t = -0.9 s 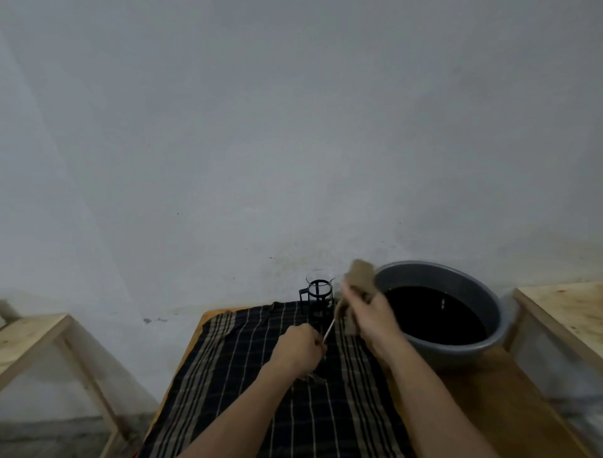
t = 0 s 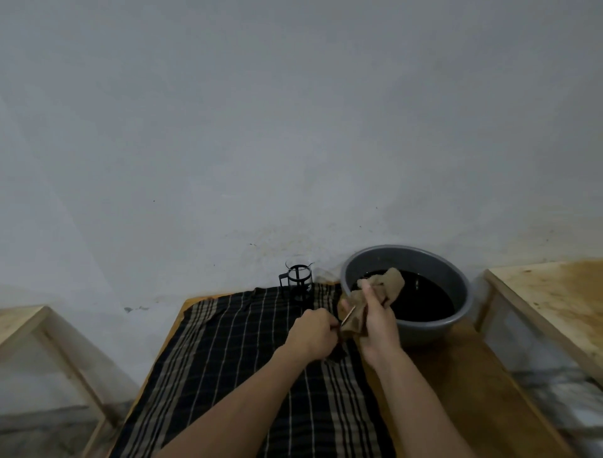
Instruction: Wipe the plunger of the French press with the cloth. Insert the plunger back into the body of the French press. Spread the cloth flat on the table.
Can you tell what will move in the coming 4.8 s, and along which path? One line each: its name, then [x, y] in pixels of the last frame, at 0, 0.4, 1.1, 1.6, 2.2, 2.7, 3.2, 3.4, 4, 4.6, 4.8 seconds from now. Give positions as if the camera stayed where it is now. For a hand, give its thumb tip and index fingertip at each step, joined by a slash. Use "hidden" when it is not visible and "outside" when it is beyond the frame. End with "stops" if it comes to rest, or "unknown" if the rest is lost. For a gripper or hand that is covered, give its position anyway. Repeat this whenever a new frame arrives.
French press plunger with black lid: [341, 326] [329, 340] [342, 363] [301, 266] [297, 253] [296, 262] stops
brown wiping cloth: [369, 297] [392, 345] [398, 397] [398, 397] [398, 397] [398, 397] [398, 397] [398, 397] [412, 410] [415, 354] [415, 352]
left hand: [335, 325]/[338, 334] [328, 342]/[330, 350] [343, 366]/[344, 371] [302, 275]/[296, 273] [303, 263]/[293, 261] [301, 271]/[297, 261] [299, 283]/[301, 270] [344, 335]/[352, 331] [403, 411]/[399, 393] [397, 348]/[387, 333] [392, 343]/[382, 334]
right hand: [357, 286]/[357, 287] [377, 343]/[376, 341] [349, 325]/[351, 311] [295, 242]/[299, 232] [293, 232]/[297, 227] [297, 258]/[298, 255] [323, 284]/[318, 283] [366, 347]/[361, 352] [418, 427]/[423, 407] [423, 359]/[428, 322] [427, 348]/[433, 308]

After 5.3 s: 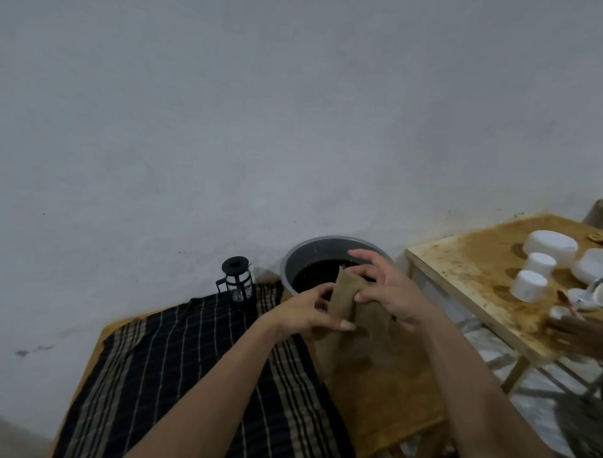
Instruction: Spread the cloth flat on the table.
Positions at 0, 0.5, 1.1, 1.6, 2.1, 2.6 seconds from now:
brown wiping cloth: [353, 319] [339, 315] [376, 329] [395, 341] [407, 374] [384, 393]
left hand: [353, 325]/[349, 296] [340, 281]/[345, 287] [350, 311]/[352, 301] [361, 333]/[354, 341] [360, 357]/[366, 360] [338, 374]/[332, 370]
right hand: [352, 297]/[345, 254] [352, 307]/[341, 306] [358, 295]/[349, 298] [402, 332]/[400, 327] [415, 330]/[409, 316] [396, 354]/[401, 357]

